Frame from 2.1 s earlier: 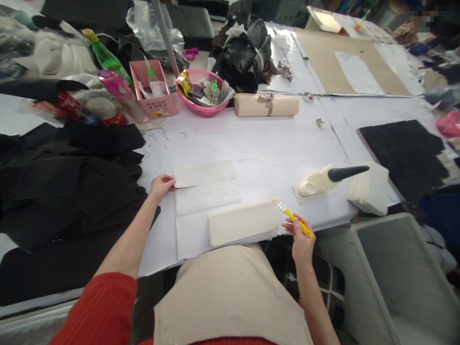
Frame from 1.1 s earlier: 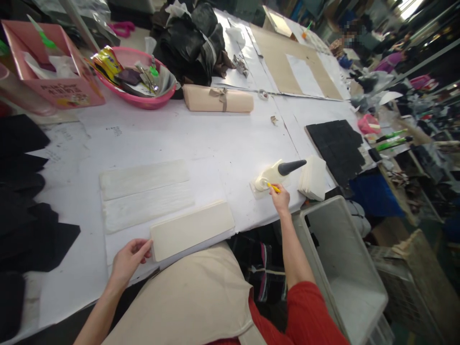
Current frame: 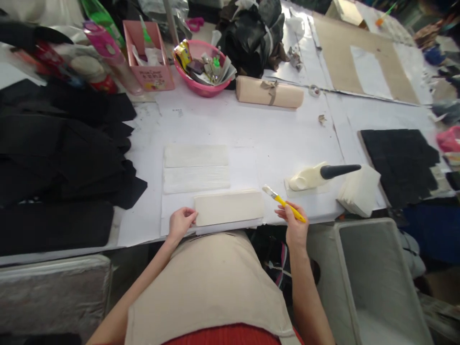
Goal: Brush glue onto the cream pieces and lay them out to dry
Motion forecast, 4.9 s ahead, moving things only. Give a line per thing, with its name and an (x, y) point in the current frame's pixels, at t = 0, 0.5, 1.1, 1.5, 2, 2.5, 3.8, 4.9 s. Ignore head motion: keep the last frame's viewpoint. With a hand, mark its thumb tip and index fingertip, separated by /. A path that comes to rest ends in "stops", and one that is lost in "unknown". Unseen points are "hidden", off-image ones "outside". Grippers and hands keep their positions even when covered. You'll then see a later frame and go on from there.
yellow-handled glue brush: (285, 204) (228, 215) (212, 210) (261, 212) (216, 211) (220, 213) (266, 212) (215, 230)
right hand: (286, 205)/(286, 203) (232, 217)/(234, 215) (212, 212)/(214, 210) (260, 214)/(263, 213) (215, 213)/(217, 210) (219, 214)/(221, 212) (265, 215)/(264, 213) (218, 234)/(218, 231)

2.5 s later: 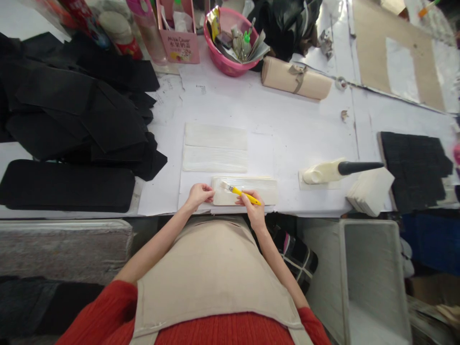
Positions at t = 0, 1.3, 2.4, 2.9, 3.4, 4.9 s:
yellow-handled glue brush: (241, 194) (283, 199) (235, 210) (235, 202) (286, 215) (284, 198)
right hand: (242, 194)/(242, 194) (283, 201)/(281, 200) (238, 214)/(237, 211) (239, 207)/(238, 205) (284, 214)/(284, 214) (288, 199)/(286, 196)

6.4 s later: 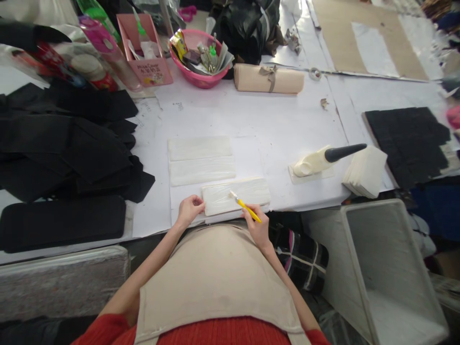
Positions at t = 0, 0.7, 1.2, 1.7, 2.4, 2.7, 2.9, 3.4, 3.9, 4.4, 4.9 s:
yellow-handled glue brush: (246, 207) (262, 201) (274, 204) (276, 196) (277, 196) (281, 199) (283, 199) (280, 200) (275, 194) (229, 193) (232, 191)
cream rectangular piece: (236, 196) (236, 196) (236, 196) (236, 196) (238, 195) (238, 181) (224, 148) (197, 122) stops
left hand: (205, 204)/(203, 205) (204, 205)/(202, 205) (204, 204)/(201, 204) (205, 205)/(205, 201) (209, 200)/(206, 199) (211, 175)/(207, 174) (196, 141)/(191, 140) (168, 119)/(164, 116) (163, 128)/(159, 127) (208, 201)/(203, 203) (207, 202)/(204, 205)
right hand: (247, 210)/(247, 207) (261, 205)/(262, 203) (274, 207)/(273, 203) (270, 201)/(268, 193) (272, 201)/(269, 194) (275, 200)/(274, 195) (276, 201)/(276, 195) (272, 202)/(273, 196) (266, 198)/(267, 189) (232, 193)/(230, 193) (234, 189)/(233, 191)

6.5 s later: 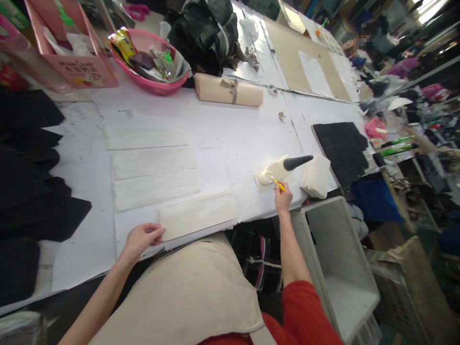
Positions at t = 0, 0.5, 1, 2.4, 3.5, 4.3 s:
yellow-handled glue brush: (279, 184) (273, 188) (252, 208) (211, 232) (175, 224) (231, 219)
right hand: (278, 183)/(276, 183) (273, 187)/(270, 187) (254, 208)/(252, 207) (216, 233)/(214, 229) (175, 231)/(171, 227) (229, 221)/(229, 219)

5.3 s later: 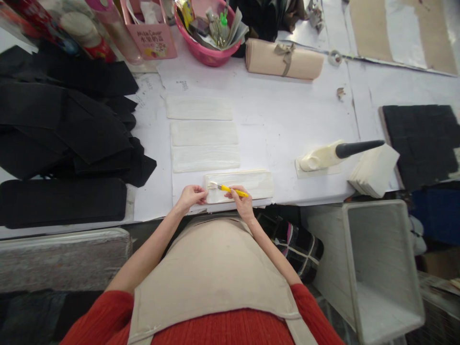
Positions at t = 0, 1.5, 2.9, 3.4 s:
yellow-handled glue brush: (229, 190) (263, 187) (284, 206) (289, 200)
right hand: (233, 190)/(231, 189) (267, 188)/(261, 186) (285, 210)/(281, 206) (289, 205)/(286, 200)

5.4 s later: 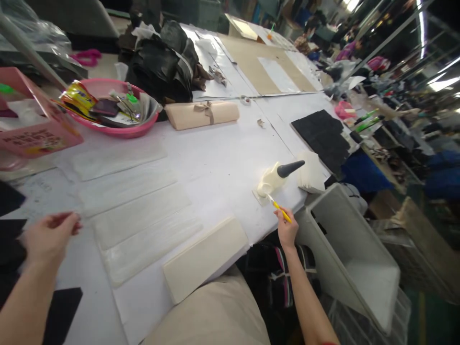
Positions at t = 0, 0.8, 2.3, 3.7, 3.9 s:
yellow-handled glue brush: (279, 208) (277, 203) (204, 273) (230, 253) (192, 277)
left hand: (95, 219)/(88, 230) (173, 279)/(164, 287) (169, 286)/(166, 290) (173, 289)/(169, 291) (173, 292)/(167, 294)
right hand: (279, 210)/(278, 207) (275, 204)/(272, 202) (208, 275)/(207, 267) (233, 256)/(231, 249) (197, 276)/(195, 270)

